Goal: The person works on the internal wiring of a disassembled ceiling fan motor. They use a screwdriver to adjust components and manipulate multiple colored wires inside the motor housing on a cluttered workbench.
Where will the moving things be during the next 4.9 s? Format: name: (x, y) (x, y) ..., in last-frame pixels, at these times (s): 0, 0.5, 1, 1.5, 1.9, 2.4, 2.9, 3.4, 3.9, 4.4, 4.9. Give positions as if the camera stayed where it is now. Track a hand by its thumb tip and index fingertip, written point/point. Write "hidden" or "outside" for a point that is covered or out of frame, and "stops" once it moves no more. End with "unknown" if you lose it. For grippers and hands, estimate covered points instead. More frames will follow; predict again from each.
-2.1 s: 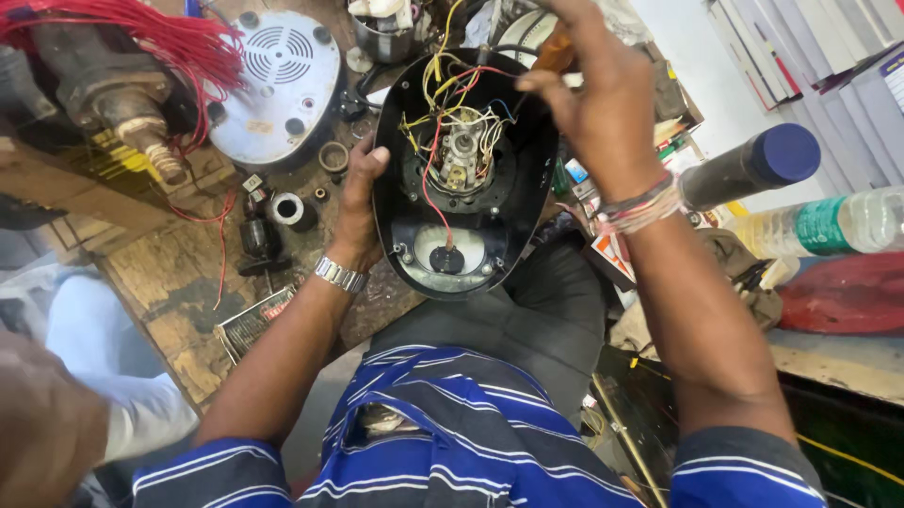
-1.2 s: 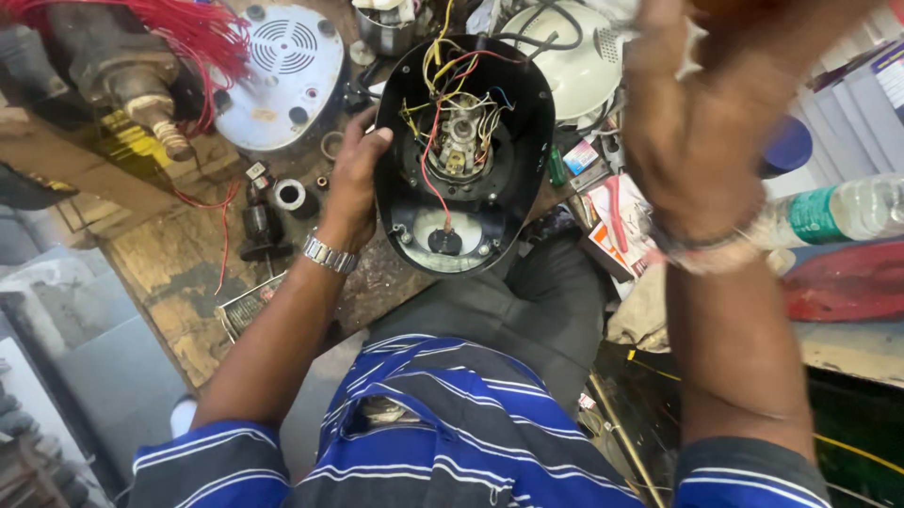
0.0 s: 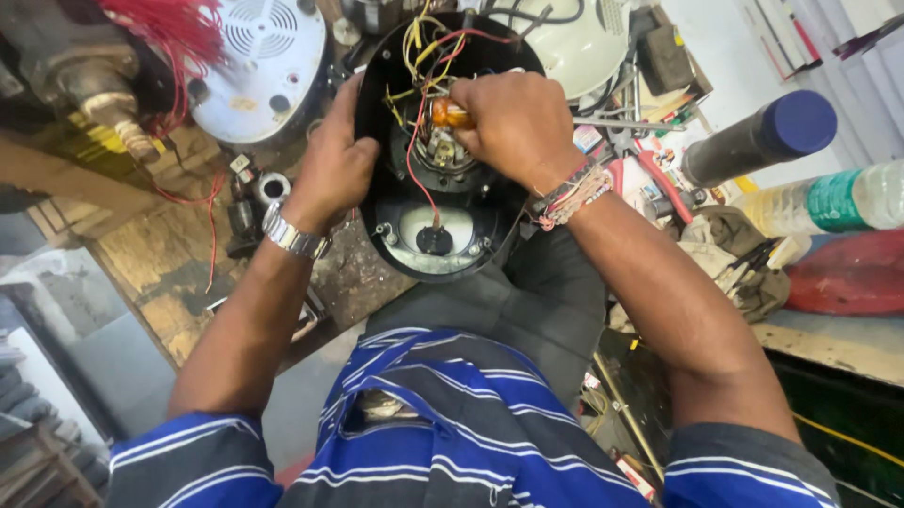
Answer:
black motor housing with colored wires: (449, 152) (456, 171) (471, 191) (480, 210) (503, 201) (503, 192) (496, 183) (465, 241) (460, 238) (452, 185) (457, 188)
orange-handled screwdriver: (449, 113) (535, 138) (590, 214) (591, 234) (612, 220) (616, 200) (617, 187) (568, 257) (566, 253) (557, 199) (559, 202)
left hand: (365, 143)/(356, 70) (371, 174)/(361, 90) (385, 207)/(372, 118) (393, 230)/(381, 141) (427, 235)/(398, 143) (432, 230)/(399, 141) (438, 232)/(391, 145) (389, 264)/(377, 194) (377, 253)/(373, 178) (410, 181)/(402, 135) (442, 161)/(436, 156)
right hand: (457, 127)/(464, 109) (520, 137)/(527, 112) (551, 214)/(567, 198) (554, 236)/(572, 224) (576, 219)/(589, 211) (581, 199)/(591, 190) (581, 182)/(592, 177) (543, 268)/(566, 259) (540, 255)/(564, 250) (528, 200)/(548, 155) (535, 199)/(553, 154)

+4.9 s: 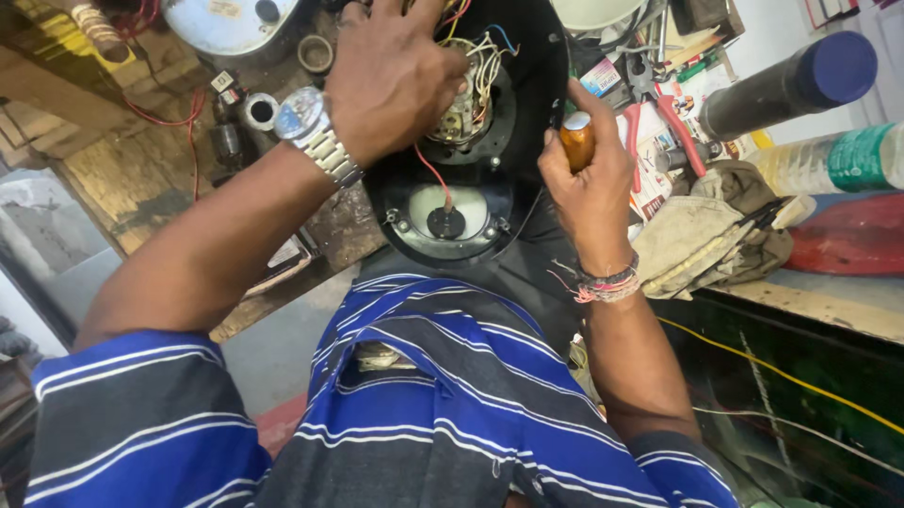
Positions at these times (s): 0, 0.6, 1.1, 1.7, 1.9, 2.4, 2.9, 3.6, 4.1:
black motor housing with colored wires: (463, 124) (459, 124) (464, 118) (460, 101) (461, 104) (458, 100) stops
orange-handled screwdriver: (576, 141) (572, 142) (573, 139) (559, 154) (556, 154) (558, 148) (564, 163) (540, 232) (528, 238)
small black cylinder with white ring top: (263, 113) (263, 113) (263, 113) (263, 113) (263, 113) (263, 113) (269, 104) (264, 83) (261, 67)
left hand: (452, 88)/(446, 81) (458, 92)/(451, 80) (453, 88)/(452, 86) outside (415, 87)/(388, 82) (374, 80)/(369, 43) (298, 90)/(286, 75) (287, 111)/(282, 85) (249, 125)/(211, 117)
right hand: (550, 137)/(576, 86) (548, 136)/(576, 88) (546, 134)/(576, 89) (531, 148)/(581, 100) (530, 146)/(581, 100) (532, 143)/(584, 98) (532, 158)/(578, 110) (516, 235)/(537, 219) (508, 245)/(528, 231)

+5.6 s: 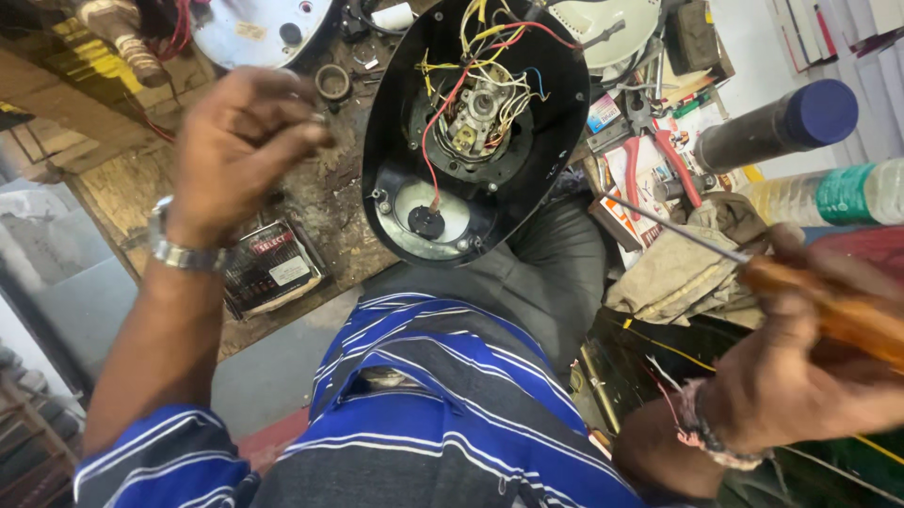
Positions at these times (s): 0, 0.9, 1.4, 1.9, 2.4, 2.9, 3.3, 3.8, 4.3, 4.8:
orange-handled screwdriver: (798, 289) (725, 252) (751, 169) (661, 157) (596, 133) (590, 129) (578, 133) (602, 123) (594, 122) (581, 138)
small metal screw: (319, 119) (474, 158) (503, 181) hidden hidden hidden hidden (489, 187) stops
left hand: (318, 132)/(316, 109) (460, 162)/(478, 145) (491, 189)/(533, 142) (509, 164)/(528, 146) (503, 167)/(502, 169) (500, 170)/(500, 167) (502, 175)/(505, 175) (410, 108)/(430, 64) (249, 105)/(243, 83) (270, 87)/(263, 63)
right hand: (747, 290)/(835, 289) (720, 258)/outside (727, 190)/outside (617, 163)/(725, 121) (564, 140)/(621, 91) (558, 140)/(611, 87) (546, 146)/(596, 90) (576, 129)/(627, 55) (574, 134)/(603, 70) (562, 146)/(595, 81)

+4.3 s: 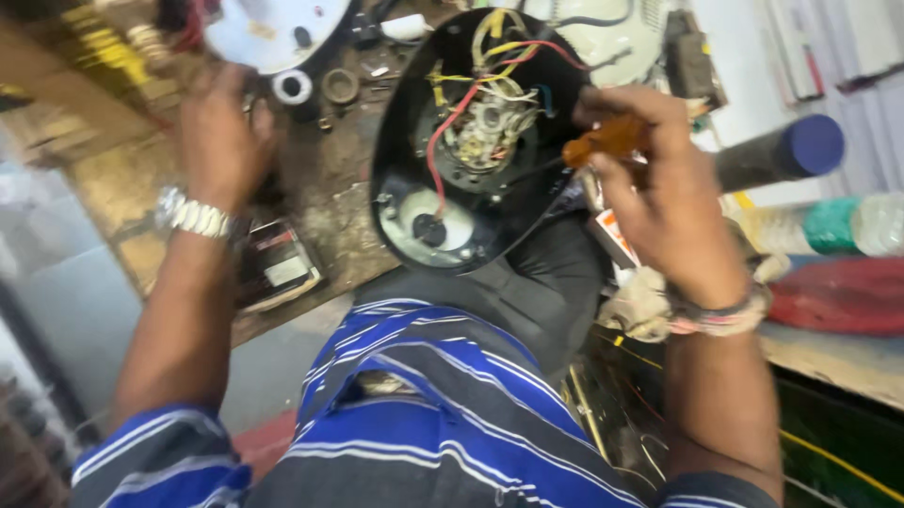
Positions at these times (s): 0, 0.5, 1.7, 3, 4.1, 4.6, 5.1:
orange-handled screwdriver: (602, 141) (589, 156) (587, 156) (589, 150) (588, 153) (579, 164) (586, 159)
left hand: (257, 103)/(252, 81) (281, 88)/(276, 63) (430, 169)/(391, 68) (428, 173)/(390, 69) (428, 173)/(390, 67) (427, 172)/(404, 77) (430, 174)/(404, 74)
right hand: (581, 152)/(614, 92) (568, 163)/(606, 102) (550, 172)/(604, 92) (556, 167)/(610, 88) (575, 173)/(587, 116) (556, 180)/(588, 110) (564, 181)/(569, 117)

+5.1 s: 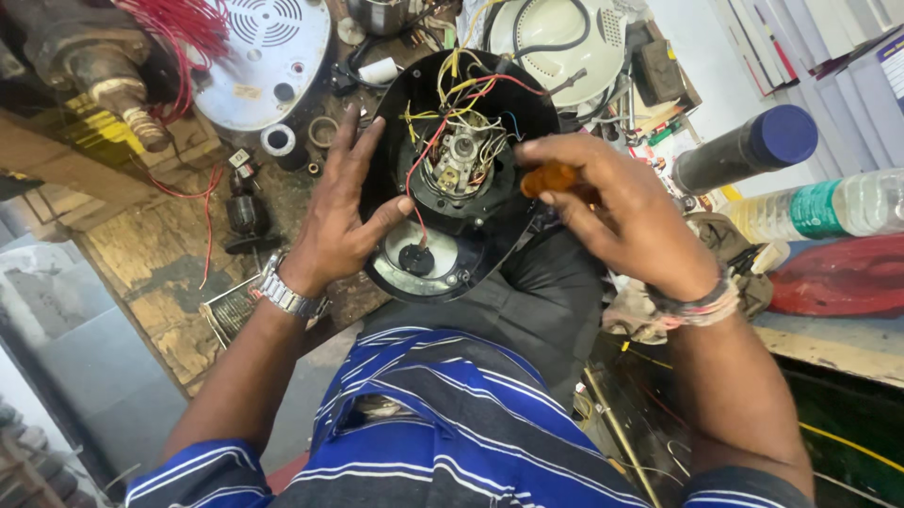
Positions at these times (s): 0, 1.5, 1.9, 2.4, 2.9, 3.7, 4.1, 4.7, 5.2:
black motor housing with colored wires: (456, 175) (457, 174) (458, 173) (457, 176) (457, 175) (457, 175) (454, 171) (457, 170) (504, 141)
orange-handled screwdriver: (548, 181) (543, 181) (550, 185) (542, 187) (540, 195) (545, 190) (557, 181) (723, 318) (567, 247)
left hand: (411, 206)/(376, 118) (412, 210)/(373, 112) (414, 210)/(376, 113) (413, 210)/(375, 113) (413, 210)/(374, 112) (408, 204)/(372, 113) (358, 187)/(325, 116) (347, 207)/(355, 167) (421, 128)/(403, 91)
right hand: (532, 202)/(525, 145) (542, 218)/(514, 181) (532, 202)/(547, 142) (529, 205)/(532, 149) (533, 204)/(535, 161) (553, 199)/(534, 162) (546, 191)/(561, 147) (702, 305)/(725, 274) (530, 244)/(540, 227)

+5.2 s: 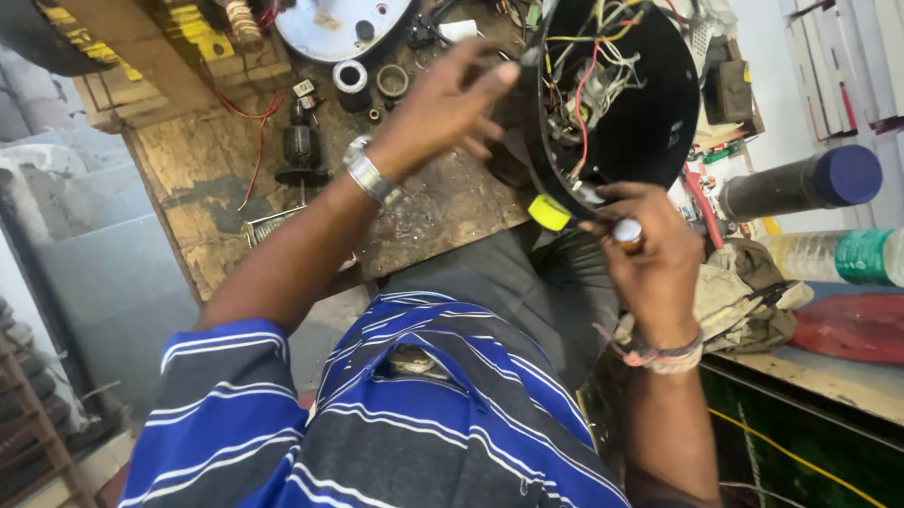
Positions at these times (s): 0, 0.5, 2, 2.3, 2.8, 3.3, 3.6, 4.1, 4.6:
black motor housing with colored wires: (600, 113) (614, 111) (584, 173) stops
orange-handled screwdriver: (627, 236) (721, 224) (801, 267) (720, 214) (729, 216) (716, 199) (756, 182) (804, 129) (585, 154)
small metal screw: hidden hidden (455, 64) (494, 89) (497, 91) (502, 83) (510, 90) (537, 85) hidden
left hand: (504, 90)/(489, 51) (429, 91)/(435, 86) (453, 76)/(460, 58) (475, 80)/(486, 79) (480, 82)/(494, 80) (488, 76)/(500, 77) (502, 87)/(506, 79) (558, 105)/(571, 88) (477, 122)/(496, 102)
right hand: (588, 227)/(606, 211) (661, 222)/(680, 206) (807, 272)/outside (728, 231)/(833, 248) (731, 233)/(831, 244) (724, 207)/(807, 221) (780, 191)/(858, 186) (841, 154)/outside (592, 153)/(588, 130)

